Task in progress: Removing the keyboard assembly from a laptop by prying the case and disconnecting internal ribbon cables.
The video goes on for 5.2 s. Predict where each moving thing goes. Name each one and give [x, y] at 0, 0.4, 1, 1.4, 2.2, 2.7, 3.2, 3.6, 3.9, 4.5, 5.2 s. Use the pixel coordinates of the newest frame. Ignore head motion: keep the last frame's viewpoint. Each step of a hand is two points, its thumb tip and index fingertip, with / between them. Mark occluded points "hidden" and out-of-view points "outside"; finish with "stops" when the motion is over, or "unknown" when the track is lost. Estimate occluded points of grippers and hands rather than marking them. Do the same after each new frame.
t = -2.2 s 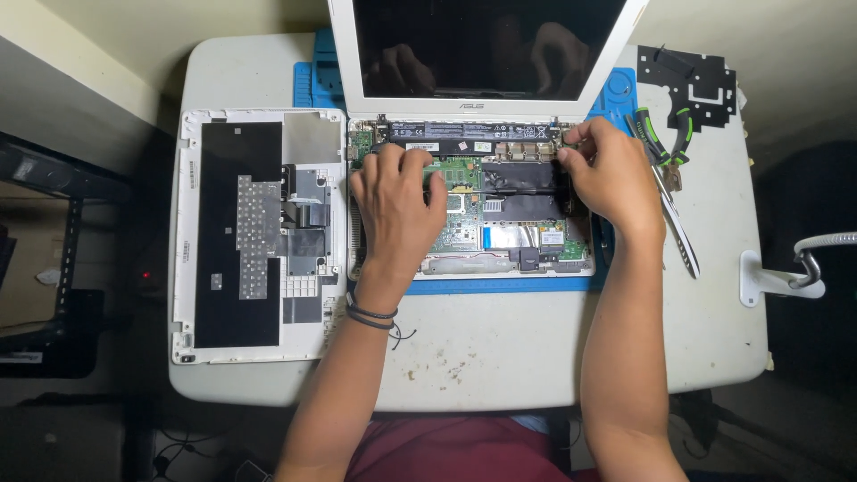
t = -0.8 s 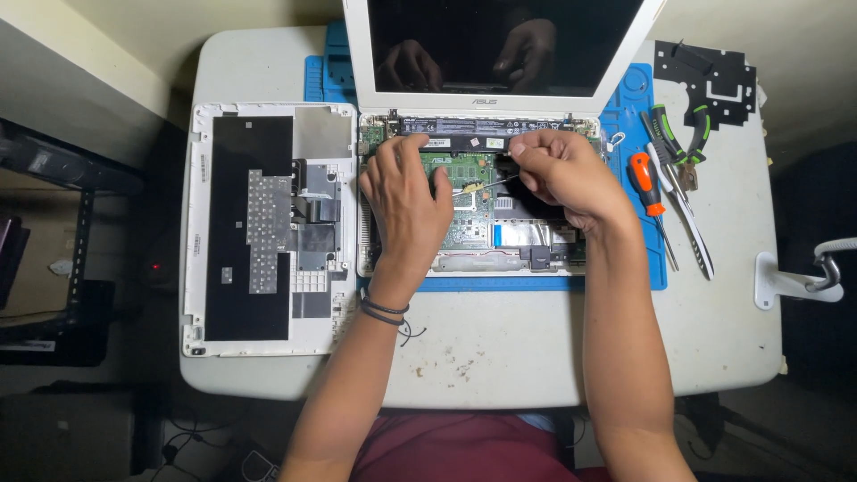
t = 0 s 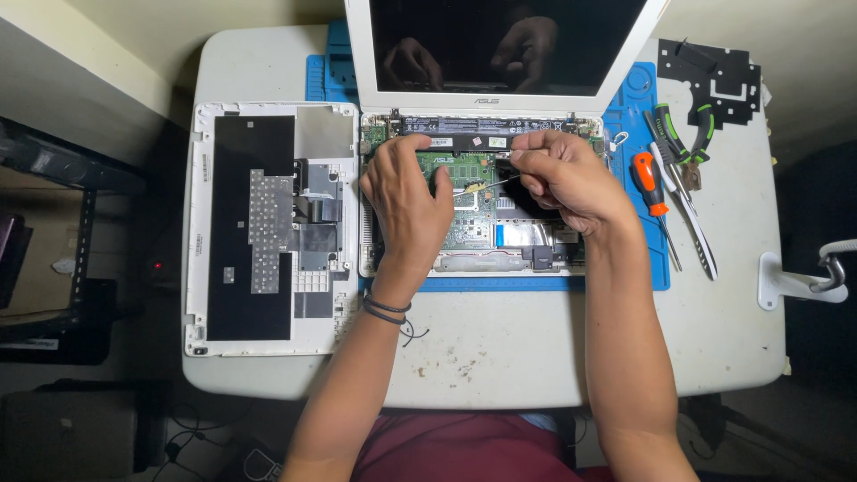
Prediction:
black laptop battery: [477, 134] [476, 133] [481, 130] [483, 132] [478, 157] [471, 165] [477, 158] [481, 163] stops
thin black screwdriver with blue cap: [505, 181] [505, 181] [505, 181] [505, 181] [505, 181] [518, 177] [528, 174] [539, 188] [546, 193] [540, 197] [540, 197]
left hand: [439, 173]/[426, 144] [439, 170]/[424, 145] [443, 170]/[430, 145] [462, 176]/[457, 166] [463, 171]/[465, 170] [485, 189]/[480, 152] [475, 183]/[471, 150] [474, 187]/[471, 154] [473, 188]/[475, 155] [478, 185]/[487, 157] [482, 180]/[488, 153]
right hand: [512, 157]/[511, 149] [508, 159]/[510, 149] [536, 145]/[537, 105] [524, 151]/[525, 112] [516, 178]/[524, 137] [512, 176]/[508, 153] [552, 189]/[561, 168] [556, 204]/[549, 187] [566, 186]/[563, 183] [641, 153]/[639, 140] [627, 135]/[628, 126]

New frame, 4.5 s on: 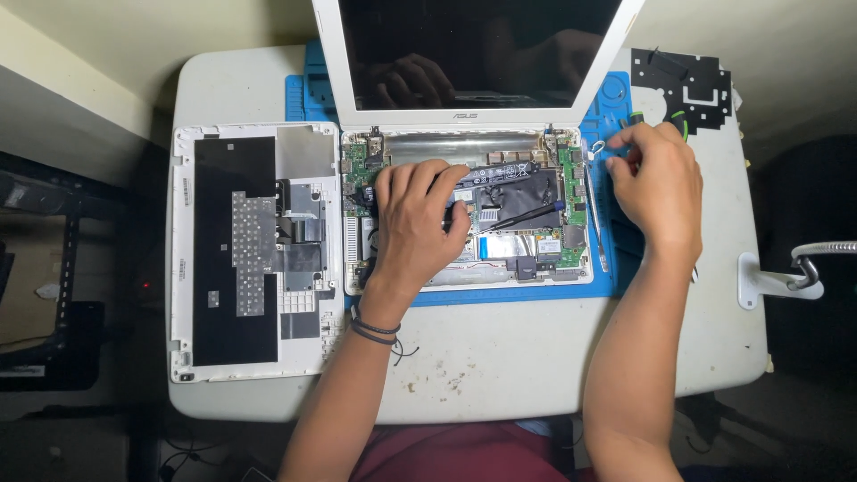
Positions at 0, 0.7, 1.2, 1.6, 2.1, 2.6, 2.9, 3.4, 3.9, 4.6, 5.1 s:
black laptop battery: [465, 179] [458, 181] [432, 199] [432, 199] [432, 199] [432, 199] [432, 199] [432, 199] [447, 187] [467, 184] [465, 186]
small white plastic hinge cover: [597, 147] [597, 138] [466, 171] [457, 175] [467, 178] [474, 182] [478, 180] [472, 176] hidden hidden hidden
left hand: [457, 201]/[465, 173] [461, 196]/[466, 170] [460, 182]/[459, 168] [452, 179]/[452, 167] [458, 181]/[455, 180] [466, 187]/[465, 189] [471, 191]/[470, 186] [460, 194]/[458, 199] [451, 195]/[451, 192] [456, 204]/[454, 199] [457, 210]/[454, 205]
right hand: [617, 162]/[615, 150] [602, 146]/[602, 137] [466, 186]/[468, 168] [462, 181]/[462, 169] [472, 182]/[465, 168] [474, 188]/[466, 173] [476, 188]/[470, 175] [477, 163]/[477, 159] [377, 169]/[383, 152] [389, 158]/[382, 160] [387, 163]/[377, 155]

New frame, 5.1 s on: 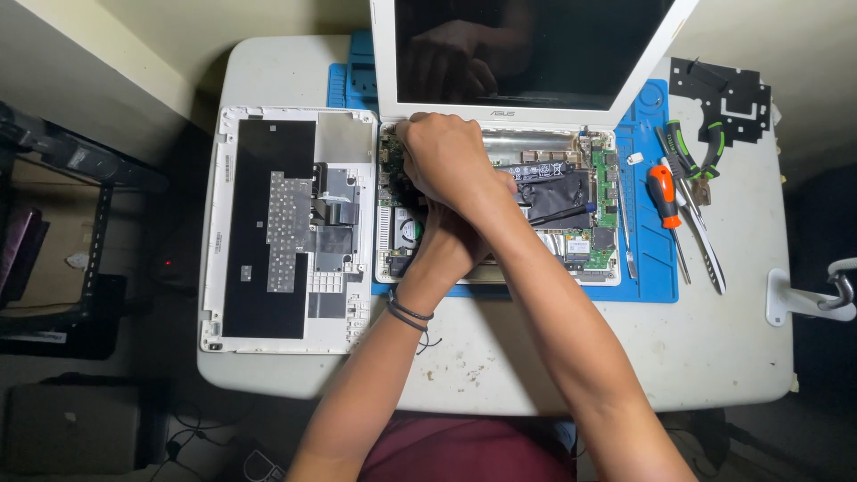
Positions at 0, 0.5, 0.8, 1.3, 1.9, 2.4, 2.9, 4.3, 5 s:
black laptop battery: [512, 174] [507, 175] [517, 173] [528, 173] [533, 175] [532, 172] [491, 177] [485, 180] [497, 174]
small white plastic hinge cover: hidden hidden hidden hidden hidden hidden hidden [502, 160] [599, 128]
left hand: [492, 202]/[489, 198] [491, 200]/[486, 195] [492, 204]/[488, 199] [490, 210]/[485, 204] [489, 208]/[486, 213] [486, 213]/[483, 205] [495, 182]/[502, 181] [499, 168]/[496, 159] [507, 183]/[506, 169]
right hand: [424, 154]/[415, 145] [431, 148]/[418, 145] [417, 152]/[412, 142] [418, 154]/[414, 146] [408, 152]/[408, 148] [402, 140]/[406, 139] [541, 124]/[538, 127] [501, 168]/[500, 154] [600, 133]/[596, 121]

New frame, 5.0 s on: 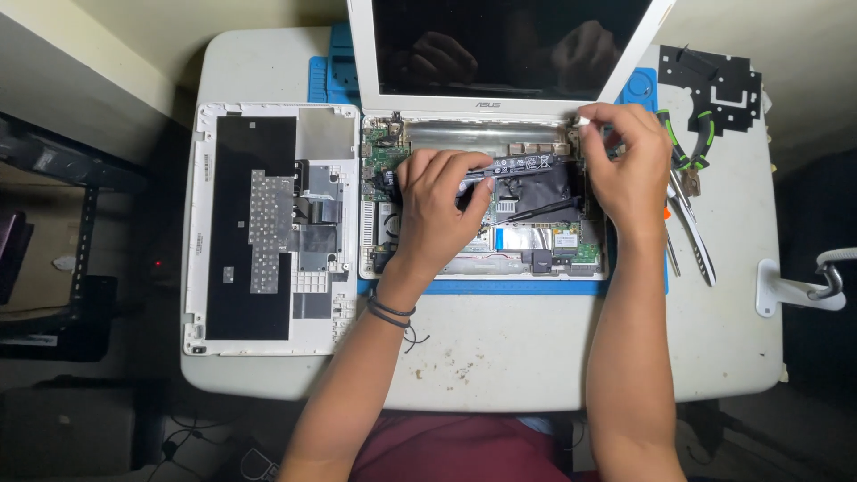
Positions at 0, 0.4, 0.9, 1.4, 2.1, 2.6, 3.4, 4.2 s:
small white plastic hinge cover: [584, 120] [572, 123] [572, 123] [572, 120] [575, 119] [572, 120] [591, 117] [518, 165]
left hand: [490, 179]/[489, 164] [488, 181]/[489, 166] [487, 182]/[490, 167] [487, 181]/[490, 166] [487, 181]/[490, 166] [486, 181]/[489, 166] [486, 182]/[489, 167] [509, 189]/[505, 163]
right hand: [585, 126]/[581, 113] [580, 126]/[572, 114] [581, 124]/[574, 116] [583, 121]/[579, 115] [580, 119]/[577, 117] [581, 118]/[579, 122] [600, 117]/[599, 110] [515, 158]/[519, 150]

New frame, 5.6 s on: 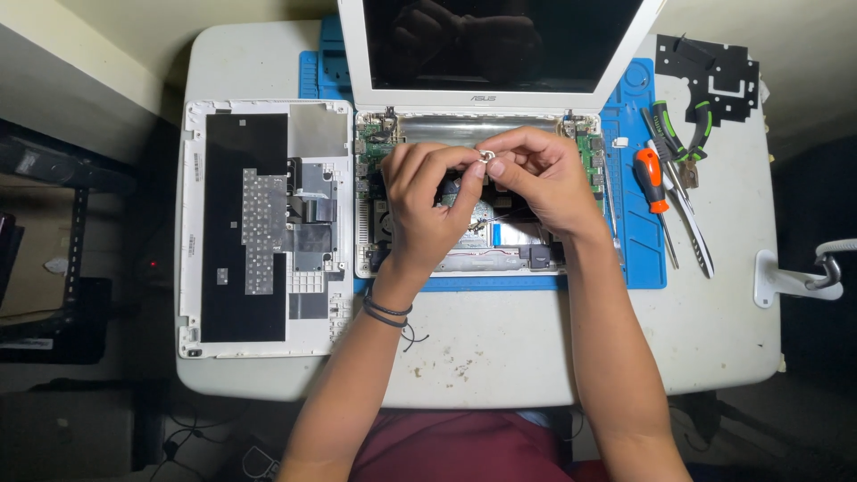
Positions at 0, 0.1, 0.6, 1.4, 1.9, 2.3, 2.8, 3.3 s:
black laptop battery: [458, 177] [458, 177] [458, 177] [484, 162] [484, 161] [483, 163] [477, 164] [475, 167]
small white plastic hinge cover: [486, 157] [482, 151] [481, 152] [568, 114] [569, 113] [572, 115] [576, 106] [577, 136]
right hand: [483, 163]/[478, 142] [475, 165]/[475, 139] [480, 156]/[473, 136] [582, 117]/[572, 109] [577, 120]/[573, 110] [581, 117]/[576, 111] [588, 111]/[586, 103] [580, 132]/[577, 133]

